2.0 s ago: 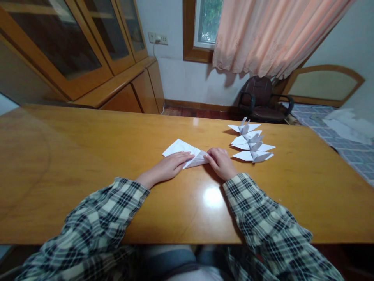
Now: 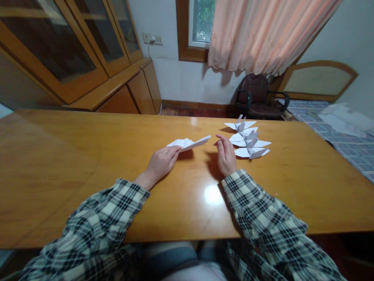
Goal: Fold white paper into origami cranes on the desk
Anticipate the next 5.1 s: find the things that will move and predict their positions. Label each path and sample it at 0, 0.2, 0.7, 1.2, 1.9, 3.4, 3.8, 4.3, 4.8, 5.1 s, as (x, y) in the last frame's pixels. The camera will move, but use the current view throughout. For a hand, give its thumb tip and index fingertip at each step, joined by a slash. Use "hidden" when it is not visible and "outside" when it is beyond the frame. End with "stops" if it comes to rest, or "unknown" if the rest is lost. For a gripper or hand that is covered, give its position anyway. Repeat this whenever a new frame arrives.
white folding paper: (187, 144) (182, 135) (188, 144) (190, 145) (193, 156) stops
left hand: (179, 153)/(181, 150) (171, 145)/(171, 144) (175, 146)/(174, 147) (183, 152)/(176, 146) (181, 155)/(180, 142) (182, 159)/(188, 154) (181, 159)/(188, 155) (184, 163)/(190, 157) (188, 166)/(191, 159) (189, 169)/(190, 158)
right hand: (220, 143)/(215, 136) (214, 145)/(215, 133) (207, 149)/(213, 132) (208, 149)/(212, 134) (206, 152)/(202, 151) (209, 163)/(202, 160) (206, 167)/(200, 163) (203, 161)/(202, 161) (204, 158)/(207, 161) (205, 158)/(204, 154)

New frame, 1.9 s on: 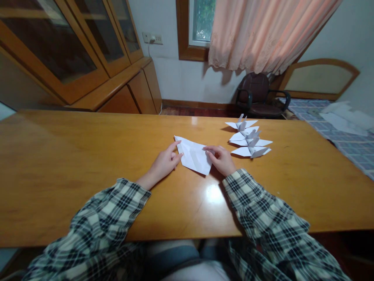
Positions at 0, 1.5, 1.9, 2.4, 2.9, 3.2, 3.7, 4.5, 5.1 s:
left hand: (182, 155)/(181, 142) (184, 159)/(189, 153) (182, 159)/(189, 154) (186, 162)/(191, 156) (190, 165)/(192, 158) (191, 169)/(192, 158) (189, 167)/(195, 157) (189, 167)/(194, 160) (190, 168)/(194, 156)
right hand: (207, 152)/(203, 150) (211, 163)/(204, 160) (207, 166)/(201, 163) (204, 160)/(204, 160) (206, 157)/(209, 161) (206, 157)/(205, 153) (209, 157)/(204, 155) (205, 158)/(205, 152) (204, 156)/(205, 155)

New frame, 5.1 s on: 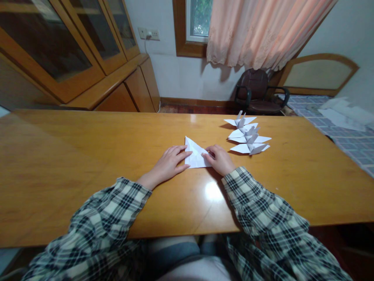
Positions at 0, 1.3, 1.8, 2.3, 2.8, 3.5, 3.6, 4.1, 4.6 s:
white folding paper: (196, 155) (201, 137) (199, 142) (202, 146) (201, 145) (204, 146) (205, 146) (214, 142) (215, 144)
left hand: (189, 165)/(193, 153) (191, 132)/(191, 134) (194, 135)/(195, 136) (198, 137)/(200, 138) (195, 137)/(201, 136) (199, 136)/(195, 132) (203, 140)/(195, 130) (213, 155)/(207, 139) (214, 157)/(210, 139)
right hand: (203, 153)/(204, 153) (204, 149)/(205, 146) (206, 146)/(206, 146) (207, 146)/(205, 149) (207, 145)/(205, 149) (204, 149)/(206, 149) (205, 149)/(206, 148) (210, 149)/(209, 144) (212, 150)/(209, 144)

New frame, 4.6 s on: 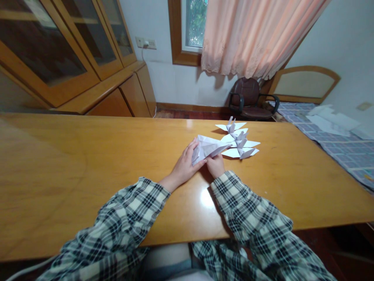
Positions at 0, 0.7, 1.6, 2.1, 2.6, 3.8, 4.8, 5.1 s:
white folding paper: (206, 148) (206, 146) (191, 148) (189, 149) (192, 148) (193, 148) (192, 150) (193, 153)
left hand: (205, 162)/(201, 144) (194, 159)/(198, 141) (189, 144)/(192, 143) (187, 143)/(192, 142) (181, 141)/(192, 139) (189, 145)/(190, 142) (188, 143)/(189, 143) (190, 145)/(191, 146)
right hand: (203, 155)/(201, 149) (199, 154)/(195, 150) (203, 155)/(197, 139) (205, 159)/(192, 148) (208, 157)/(196, 151) (208, 142)/(202, 150) (204, 147)/(203, 152) (204, 147)/(206, 157)

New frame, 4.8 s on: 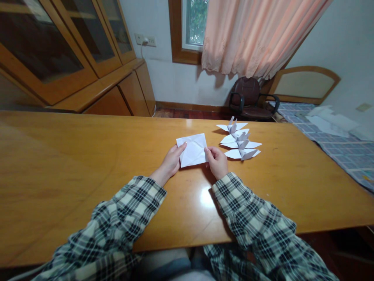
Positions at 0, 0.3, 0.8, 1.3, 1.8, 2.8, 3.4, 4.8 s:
white folding paper: (192, 151) (193, 154) (195, 161) (194, 160) (194, 161) (197, 147) (193, 142) (196, 154)
left hand: (188, 143)/(190, 143) (190, 146)/(191, 147) (196, 151)/(196, 152) (190, 143)/(193, 149) (189, 143)/(190, 148) (196, 150)/(196, 151) (191, 145)/(193, 146) (189, 146)/(185, 142)
right hand: (205, 148)/(204, 153) (205, 148)/(207, 158) (209, 146)/(210, 158) (209, 146)/(211, 158) (207, 146)/(209, 159) (208, 146)/(206, 152) (205, 147)/(203, 152) (210, 144)/(211, 157)

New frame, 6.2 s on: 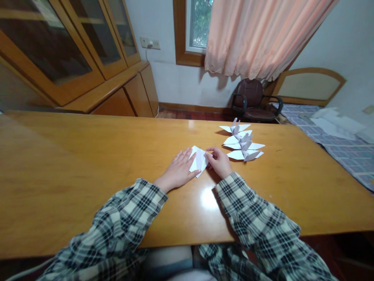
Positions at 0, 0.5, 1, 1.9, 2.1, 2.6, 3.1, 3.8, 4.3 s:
white folding paper: (199, 160) (199, 160) (197, 153) stops
left hand: (199, 171)/(197, 154) (200, 171)/(196, 154) (193, 163)/(196, 154) (187, 157)/(194, 154) (187, 158)/(194, 155) (195, 166)/(192, 160) (192, 161)/(192, 155) (190, 158)/(189, 159) (189, 158)/(186, 162)
right hand: (206, 154)/(206, 151) (204, 155)/(204, 152) (205, 155)/(203, 152) (201, 162)/(196, 158) (202, 160)/(198, 158) (203, 160)/(201, 157) (204, 157)/(202, 158) (206, 156)/(206, 155) (204, 159)/(201, 158)

